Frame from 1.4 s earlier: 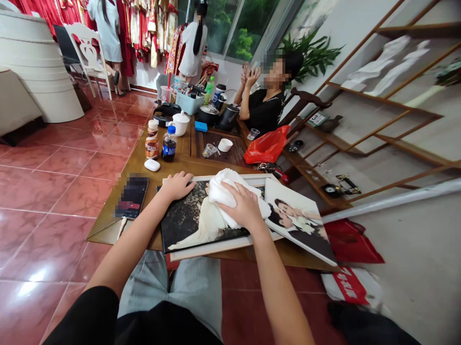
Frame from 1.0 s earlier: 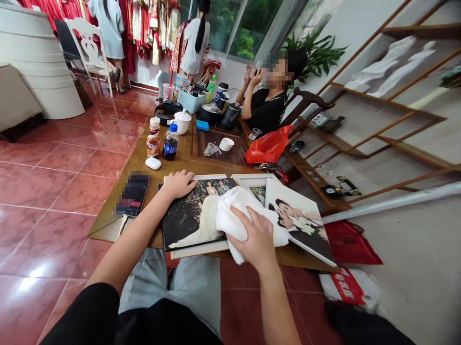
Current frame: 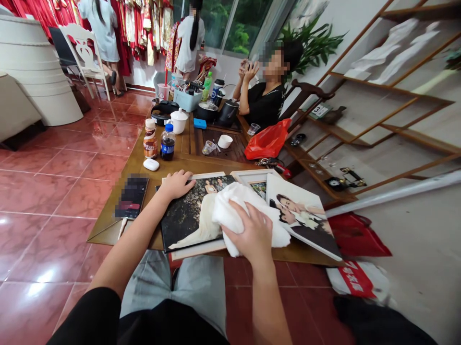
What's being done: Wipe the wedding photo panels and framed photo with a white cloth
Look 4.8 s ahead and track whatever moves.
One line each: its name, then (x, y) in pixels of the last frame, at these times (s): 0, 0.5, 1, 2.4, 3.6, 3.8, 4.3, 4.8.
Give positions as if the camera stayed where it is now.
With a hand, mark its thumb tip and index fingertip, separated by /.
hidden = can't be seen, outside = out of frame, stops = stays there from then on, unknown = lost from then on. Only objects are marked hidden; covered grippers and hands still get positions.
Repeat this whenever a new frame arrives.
white cloth: (246, 216) (200, 221) (244, 207) (223, 189) (235, 218) (229, 205) (216, 185) (216, 214)
right hand: (221, 221)/(227, 203) (178, 247)/(178, 214) (221, 211)/(225, 193) (202, 198)/(205, 178) (215, 233)/(214, 208) (209, 214)/(210, 193) (197, 193)/(197, 175) (199, 238)/(192, 210)

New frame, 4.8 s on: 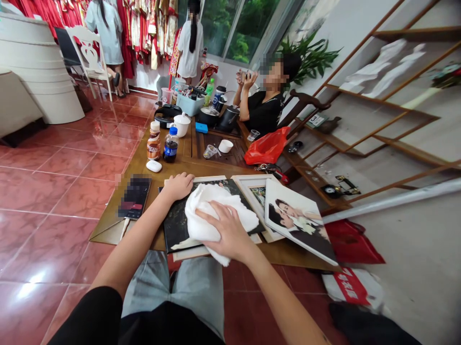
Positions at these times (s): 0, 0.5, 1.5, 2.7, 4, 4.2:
white cloth: (218, 217) (204, 217) (194, 227) (207, 217) (234, 191) (229, 191)
right hand: (200, 240)/(194, 212) (185, 245)/(181, 212) (172, 265)/(169, 227) (185, 238)/(184, 210) (214, 193)/(217, 179) (207, 194)/(210, 178)

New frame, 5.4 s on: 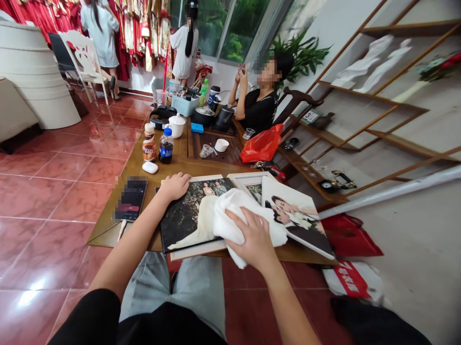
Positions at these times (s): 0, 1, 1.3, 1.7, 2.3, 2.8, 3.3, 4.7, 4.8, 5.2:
white cloth: (245, 222) (212, 190) (209, 218) (191, 228) (245, 213) (198, 214) (231, 198) (240, 207) (245, 215) (236, 218)
right hand: (227, 234)/(224, 212) (194, 201)/(192, 183) (192, 244)/(186, 215) (171, 265)/(166, 228) (226, 218)/(226, 200) (178, 236)/(176, 209) (211, 204)/(213, 187) (222, 215)/(222, 197) (226, 223)/(225, 203) (216, 231)/(215, 208)

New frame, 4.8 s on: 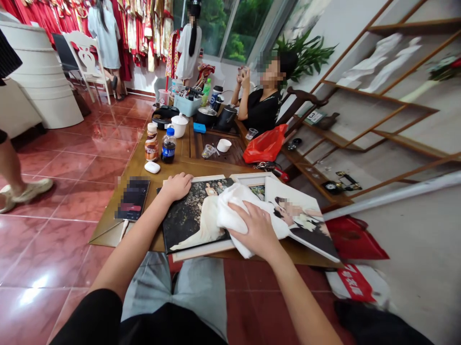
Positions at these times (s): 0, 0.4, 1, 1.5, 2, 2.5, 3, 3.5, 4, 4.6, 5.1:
white cloth: (248, 216) (239, 219) (222, 191) (215, 188) (214, 216) (200, 215) (191, 227) (246, 216) (211, 215) (228, 204) (220, 198)
right hand: (228, 224)/(227, 204) (218, 231)/(217, 209) (201, 197)/(203, 180) (197, 200)/(196, 182) (198, 244)/(191, 215) (179, 240)/(176, 210) (172, 268)/(164, 231) (225, 225)/(223, 205) (188, 238)/(186, 211) (207, 213)/(207, 195) (199, 210)/(199, 191)

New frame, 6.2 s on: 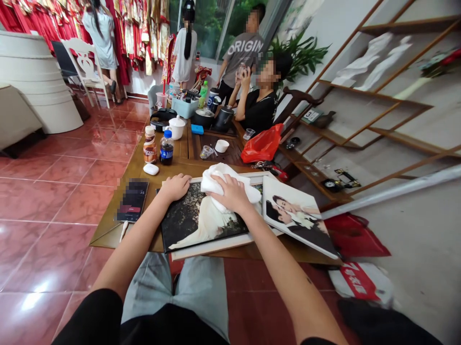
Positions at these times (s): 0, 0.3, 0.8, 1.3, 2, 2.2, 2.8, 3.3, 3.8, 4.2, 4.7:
white cloth: (228, 187) (241, 205) (246, 216) (231, 201) (218, 194) (221, 208) (213, 211) (211, 199) (204, 219) (199, 216) (194, 226)
right hand: (209, 191)/(210, 176) (223, 214)/(221, 196) (227, 226)/(225, 206) (212, 211)/(211, 192) (201, 209)/(198, 190) (204, 224)/(200, 202) (199, 234)/(192, 208) (194, 217)/(190, 197) (183, 247)/(180, 216) (178, 243)/(175, 213) (170, 256)/(169, 222)

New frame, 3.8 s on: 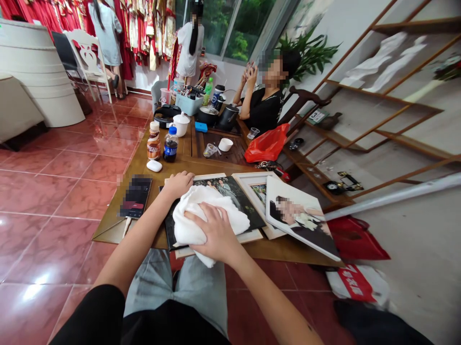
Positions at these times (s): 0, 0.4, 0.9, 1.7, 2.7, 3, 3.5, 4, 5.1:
white cloth: (207, 218) (203, 214) (197, 224) (244, 217) (213, 217) (247, 209) (210, 211) (239, 195) (237, 193)
right hand: (186, 245)/(183, 214) (181, 241)/(179, 211) (173, 253)/(172, 219) (222, 226)/(223, 207) (190, 238)/(190, 211) (226, 216)/(226, 197) (190, 231)/(187, 206) (219, 201)/(220, 185) (221, 202)/(221, 185)

